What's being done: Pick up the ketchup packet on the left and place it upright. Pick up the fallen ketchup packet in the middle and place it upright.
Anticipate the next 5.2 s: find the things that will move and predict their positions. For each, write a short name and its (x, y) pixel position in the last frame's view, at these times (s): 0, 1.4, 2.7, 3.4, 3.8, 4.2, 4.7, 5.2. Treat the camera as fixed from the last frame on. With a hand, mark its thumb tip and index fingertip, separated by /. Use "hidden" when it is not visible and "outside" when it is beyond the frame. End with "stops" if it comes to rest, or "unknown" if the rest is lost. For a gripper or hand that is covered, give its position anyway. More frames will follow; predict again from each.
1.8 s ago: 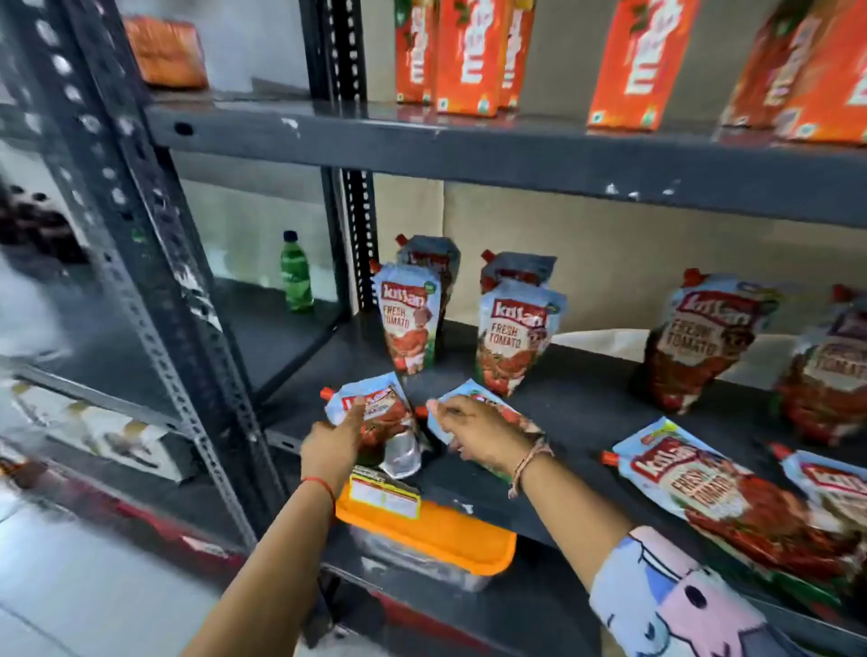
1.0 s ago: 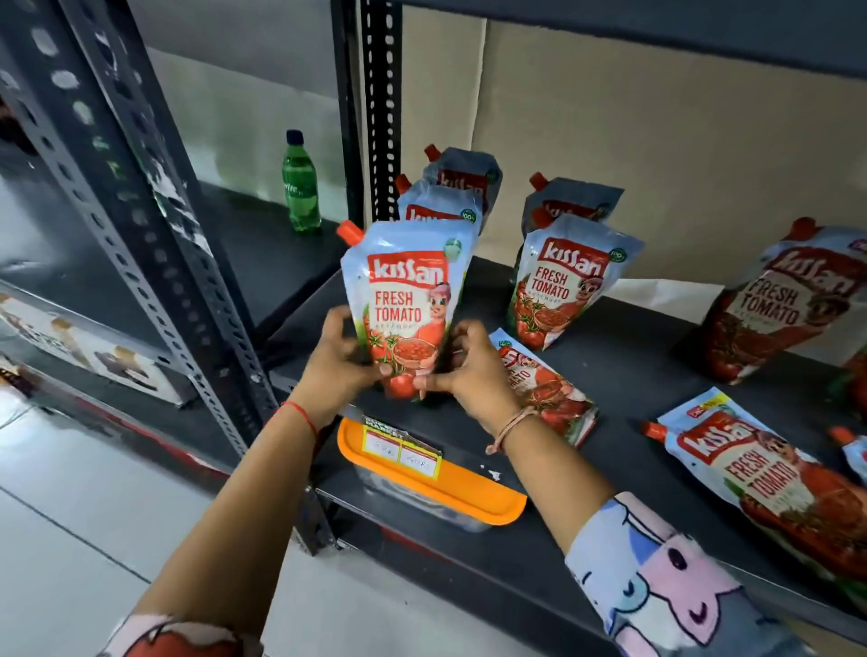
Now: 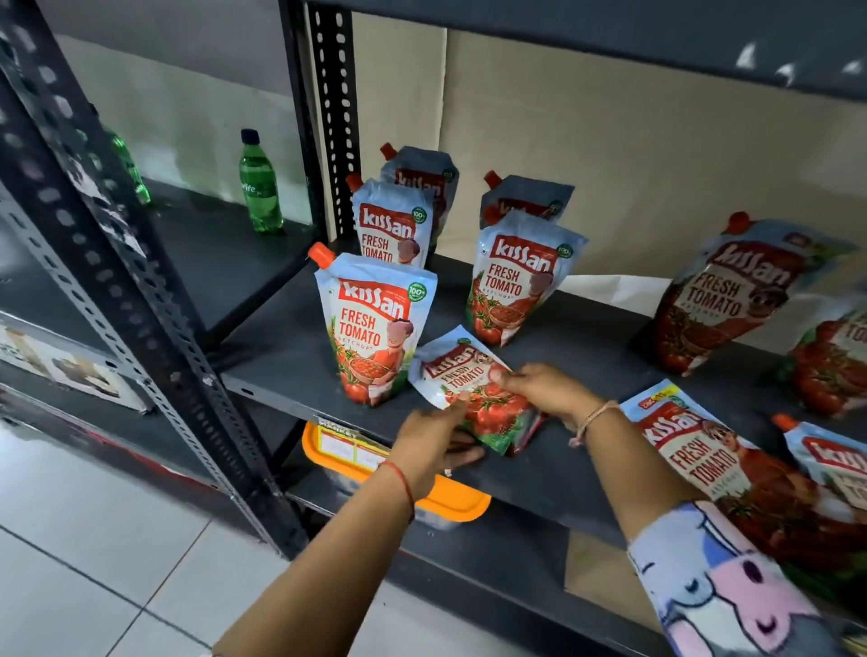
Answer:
small Kissan ketchup pouch: (474, 390) (474, 359) stops
large Kissan ketchup pouch: (718, 474) (718, 474) (802, 445) (851, 472) stops
large Kissan ketchup pouch: (833, 467) (833, 467) (833, 467) (833, 467) outside outside outside outside
left hand: (476, 395)/(477, 416) (567, 481)/(572, 472) (737, 511)/(740, 435) (744, 529)/(714, 492) outside outside outside outside
right hand: (484, 378)/(498, 399) (672, 428)/(701, 400) (803, 512)/outside outside outside outside outside outside

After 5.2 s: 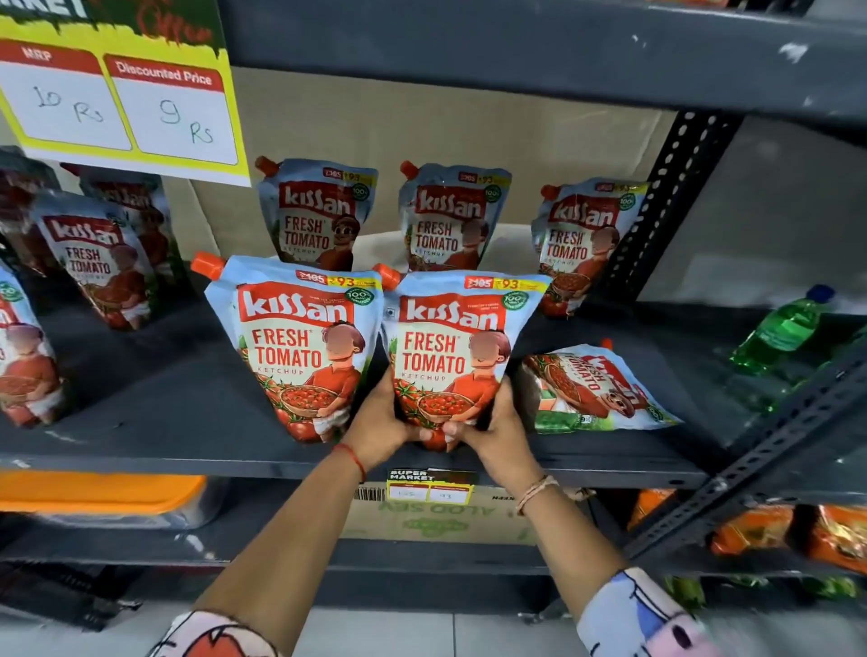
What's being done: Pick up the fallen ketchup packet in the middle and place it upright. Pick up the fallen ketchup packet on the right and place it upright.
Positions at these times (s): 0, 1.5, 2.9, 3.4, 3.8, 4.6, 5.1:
large Kissan ketchup pouch: (451, 352) (449, 356) (449, 356) (449, 356) (449, 356) (479, 350) (497, 366)
large Kissan ketchup pouch: (593, 390) (599, 409) (614, 358) (651, 357) (660, 360) stops
left hand: (434, 435)/(421, 361) (569, 366)/(544, 380) (595, 450)/(559, 368) (616, 446)/(579, 383) (445, 443)/(381, 405) (478, 432)/(447, 374) (343, 444)/(291, 421)
right hand: (441, 429)/(472, 367) (623, 415)/(617, 418) (600, 443)/(626, 385) (622, 446)/(667, 400) (462, 442)/(511, 374) (468, 440)/(492, 377) (390, 475)/(414, 440)

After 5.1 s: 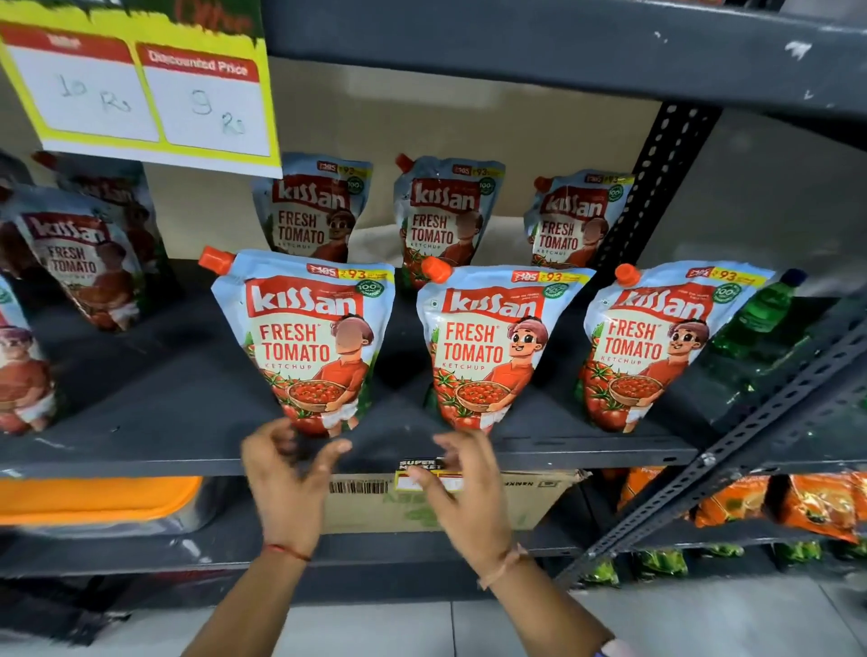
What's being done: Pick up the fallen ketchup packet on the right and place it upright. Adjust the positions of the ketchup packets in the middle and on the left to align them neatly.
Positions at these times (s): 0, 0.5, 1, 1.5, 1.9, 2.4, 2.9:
small Kissan ketchup pouch: (19, 363) (19, 363) (19, 363) (19, 363) (29, 338) (65, 343) (88, 344)
large Kissan ketchup pouch: (309, 341) (292, 342) (291, 343) (303, 344) stops
left hand: (355, 436)/(299, 416) (301, 424)/(286, 366) (278, 421)/(230, 363) outside outside (2, 427)/outside outside
right hand: (405, 464)/(425, 429) (313, 424)/(341, 377) (308, 417)/(365, 368) (66, 449)/(124, 392) outside/(51, 362) outside/(78, 354) outside

